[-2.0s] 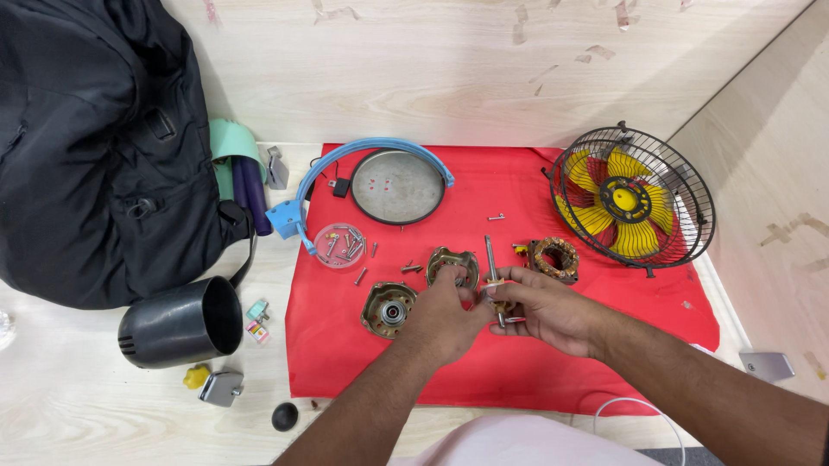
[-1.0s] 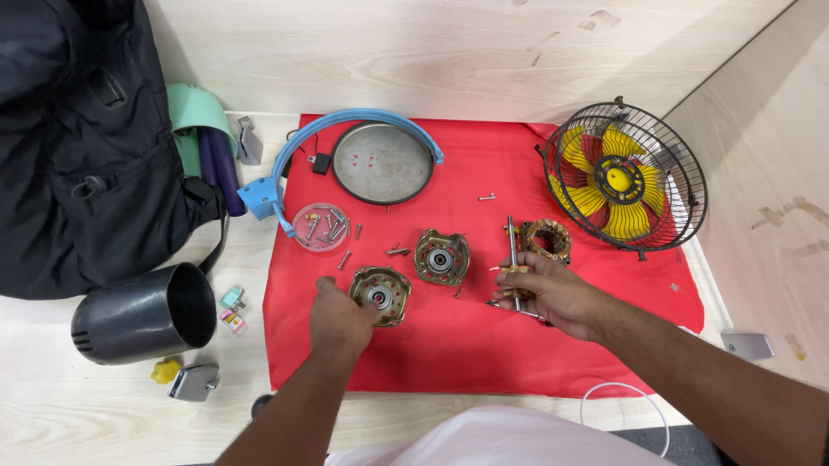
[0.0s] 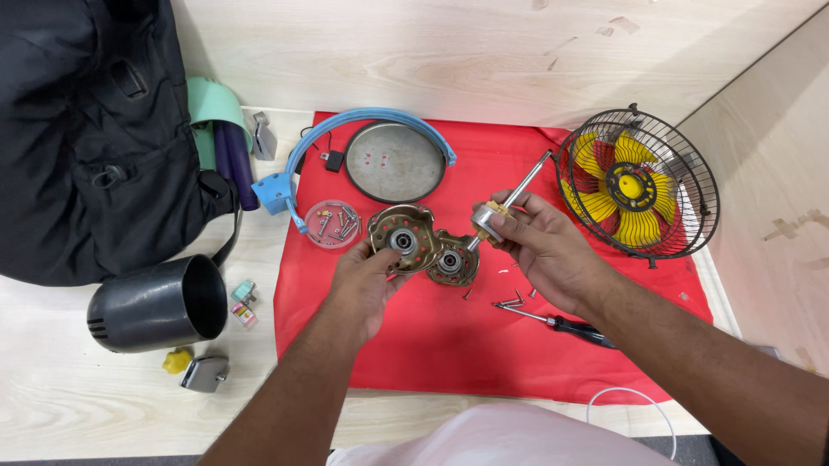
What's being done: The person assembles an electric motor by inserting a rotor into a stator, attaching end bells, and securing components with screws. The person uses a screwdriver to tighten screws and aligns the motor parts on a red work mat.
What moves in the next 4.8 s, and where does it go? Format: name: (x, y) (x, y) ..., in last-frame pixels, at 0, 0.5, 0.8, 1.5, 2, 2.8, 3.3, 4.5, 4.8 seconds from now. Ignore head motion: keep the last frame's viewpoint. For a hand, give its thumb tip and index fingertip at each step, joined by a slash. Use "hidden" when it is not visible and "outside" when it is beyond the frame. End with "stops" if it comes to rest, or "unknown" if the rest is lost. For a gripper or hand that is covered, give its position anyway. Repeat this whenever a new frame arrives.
rotor with steel shaft: (490, 220) (494, 204) (490, 202) (477, 209) (486, 211) (459, 212) (403, 273) (391, 308) (390, 307)
brass rear motor end bell: (402, 239) (418, 235) (431, 226) (448, 218) (454, 208) (443, 217) (399, 276) (387, 310) (386, 310)
left hand: (400, 248)/(402, 237) (412, 242)/(410, 234) (428, 236)/(424, 223) (456, 238)/(443, 215) (469, 229)/(450, 197) (458, 222)/(427, 204) (397, 270)/(387, 267) (385, 306)/(385, 305) (381, 305)/(377, 304)
right hand: (503, 216)/(495, 202) (513, 205)/(502, 196) (500, 211)/(502, 193) (482, 232)/(486, 201) (483, 224)/(481, 197) (487, 206)/(471, 238) (506, 231)/(495, 239) (510, 244)/(502, 249) (507, 245)/(501, 252)

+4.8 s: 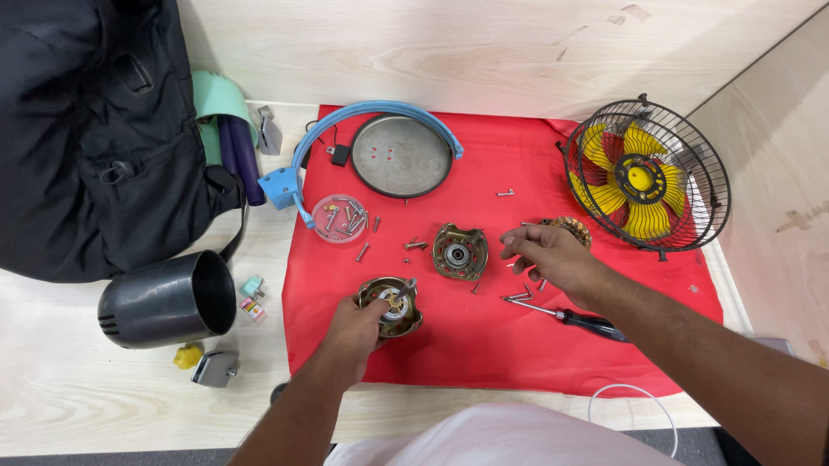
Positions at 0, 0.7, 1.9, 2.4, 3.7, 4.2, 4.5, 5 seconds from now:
rotor with steel shaft: (392, 304) (390, 301) (392, 303) (392, 303) (392, 303) (392, 303) (396, 306) (396, 286)
brass front motor end bell: (460, 252) (460, 252) (493, 278) (489, 246) (461, 202) (481, 240) (486, 253) (491, 267)
left hand: (384, 302)/(379, 301) (381, 301)/(362, 296) (361, 289)/(353, 295) (363, 233)/(318, 211) (405, 200)/(416, 209) (376, 281)/(354, 288) (397, 298)/(386, 315) (394, 285)/(379, 296)
right hand: (510, 241)/(504, 247) (498, 261)/(502, 233) (517, 280)/(523, 255) (510, 250)/(508, 244) (499, 203)/(484, 198) (515, 224)/(501, 231) (511, 239)/(497, 249) (514, 252)/(501, 263)

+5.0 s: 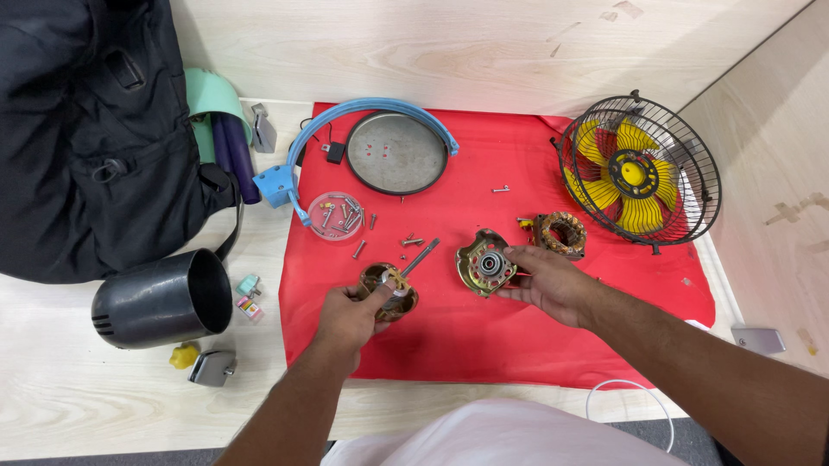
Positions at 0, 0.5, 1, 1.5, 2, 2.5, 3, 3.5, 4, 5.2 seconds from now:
rotor with steel shaft: (392, 283) (386, 262) (393, 276) (388, 275) (386, 282) (380, 256) (402, 257) (415, 243) (449, 230) (469, 227)
brass rear motor end bell: (386, 291) (381, 267) (384, 283) (380, 281) (386, 284) (359, 296) stops
copper-wound stator: (560, 234) (560, 234) (559, 235) (547, 228) (480, 222) (478, 227) (491, 209) (500, 206) (477, 217) (469, 227)
left hand: (390, 283)/(375, 294) (380, 263)/(372, 263) (393, 281)/(364, 271) (386, 291)/(362, 273) (386, 304)/(369, 265) (392, 273)/(365, 252) (411, 263)/(396, 266) (423, 251)/(408, 250) (456, 241)/(438, 213) (435, 234)/(436, 226)
right hand: (510, 250)/(498, 261) (554, 239)/(603, 237) (540, 255)/(607, 206) (534, 251)/(580, 200) (473, 257)/(508, 180) (478, 258)/(502, 189) (519, 203)/(484, 200) (527, 204)/(491, 202) (498, 224)/(468, 218) (479, 239)/(456, 224)

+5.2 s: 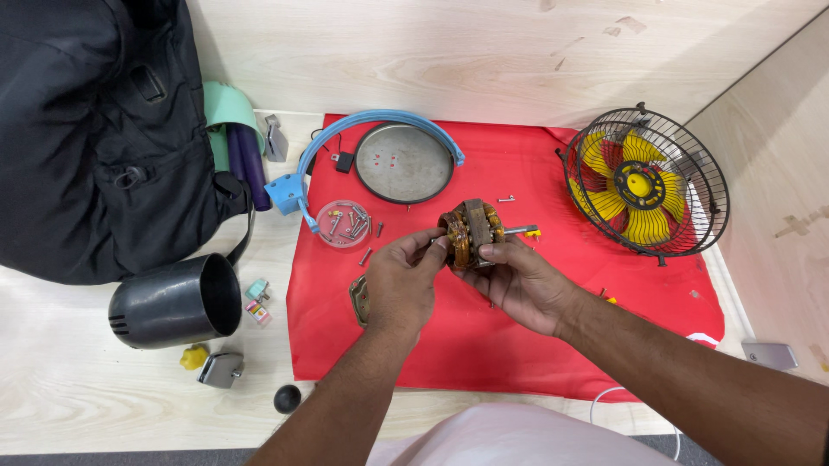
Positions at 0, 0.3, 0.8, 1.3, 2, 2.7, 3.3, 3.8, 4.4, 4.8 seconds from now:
rotor with steel shaft: (474, 234) (468, 235) (460, 236) (469, 228) (475, 212) (474, 217) (475, 214) (482, 217) (478, 222) (485, 223)
copper-wound stator: (473, 234) (468, 235) (460, 235) (468, 228) (475, 212) (473, 217) (474, 214) (480, 217) (477, 222) (484, 223)
left hand: (441, 241)/(442, 233) (438, 240)/(440, 232) (430, 241)/(432, 233) (440, 236)/(439, 226) (443, 220)/(443, 210) (447, 221)/(447, 212) (445, 223)/(447, 211) (450, 226)/(453, 213) (422, 230)/(416, 224) (368, 319)/(337, 324)
right hand: (484, 247)/(462, 232) (480, 246)/(456, 233) (474, 238)/(449, 231) (481, 229)/(457, 228) (486, 210)/(459, 209) (491, 210)/(461, 213) (487, 206)/(457, 211) (506, 194)/(465, 207) (505, 203)/(465, 211) (512, 205)/(476, 214)

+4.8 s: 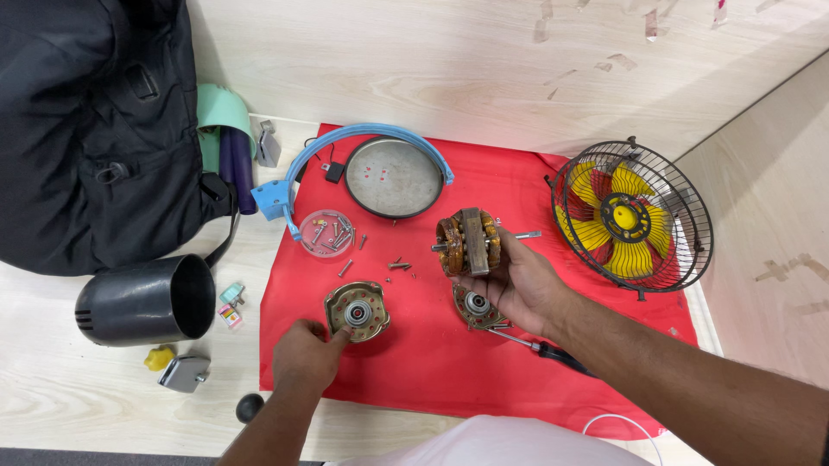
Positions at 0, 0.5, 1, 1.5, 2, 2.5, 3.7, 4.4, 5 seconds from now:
rotor with steel shaft: (471, 242) (475, 242) (469, 241) (473, 235) (475, 233) (469, 231) (432, 229) (447, 225) (449, 227)
brass rear motor end bell: (358, 312) (389, 284) (427, 246) (435, 234) (440, 232) (439, 229) (413, 243) (430, 240) (441, 242)
copper-wound stator: (470, 242) (473, 241) (468, 241) (471, 235) (475, 233) (469, 231) (427, 231) (443, 228) (448, 229)
left hand: (349, 331)/(318, 333) (372, 287)/(365, 291) (435, 259)/(423, 242) (440, 244)/(432, 235) (443, 242)/(432, 228) (445, 249)/(430, 231) (419, 233)/(412, 228) (418, 219)/(430, 227) (428, 231)/(436, 242)
right hand: (498, 226)/(463, 233) (502, 226)/(468, 233) (500, 219)/(473, 229) (503, 217)/(474, 226) (504, 215)/(474, 226) (502, 215)/(473, 226) (482, 216)/(473, 193) (480, 225)/(466, 197) (513, 192)/(472, 202)

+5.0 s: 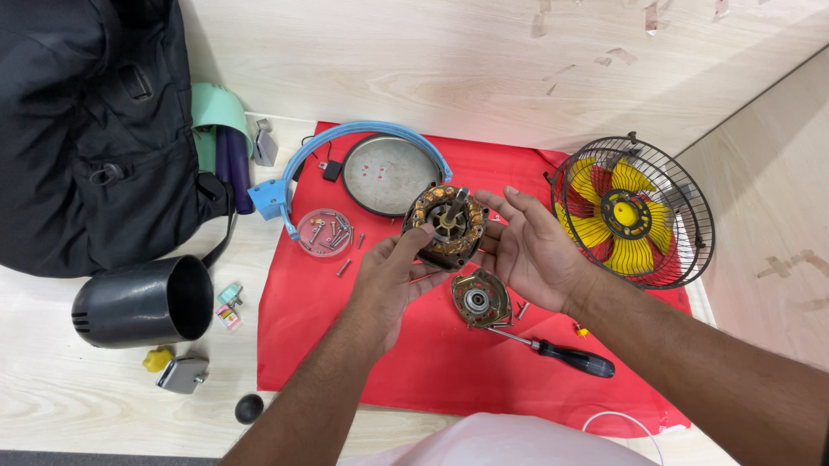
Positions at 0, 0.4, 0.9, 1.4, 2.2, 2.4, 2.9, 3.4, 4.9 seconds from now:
rotor with steel shaft: (447, 224) (400, 241) (386, 277) (406, 278) (415, 255) (407, 243) (404, 238) (405, 238) (406, 228)
brass rear motor end bell: (438, 239) (396, 257) (382, 287) (395, 289) (372, 259) (364, 254) (361, 247) (362, 245) (360, 241)
brass front motor end bell: (481, 299) (481, 299) (481, 299) (483, 284) (490, 236) (479, 235) (463, 256) stops
copper-wound stator: (446, 227) (399, 244) (385, 279) (402, 281) (404, 255) (395, 247) (389, 241) (392, 240) (387, 234)
left hand: (425, 228)/(433, 240) (387, 252)/(397, 257) (375, 287)/(382, 294) (391, 291)/(387, 292) (418, 283)/(384, 270) (411, 268)/(375, 265) (414, 265)/(371, 245) (419, 263)/(393, 246) (417, 253)/(388, 241)
right hand: (510, 189)/(469, 199) (508, 273)/(510, 257) (522, 335)/(526, 327) (511, 285)/(518, 274) (518, 231)/(506, 208) (504, 238)/(499, 204) (469, 283)/(482, 244) (449, 275)/(474, 197) (430, 267)/(477, 182)

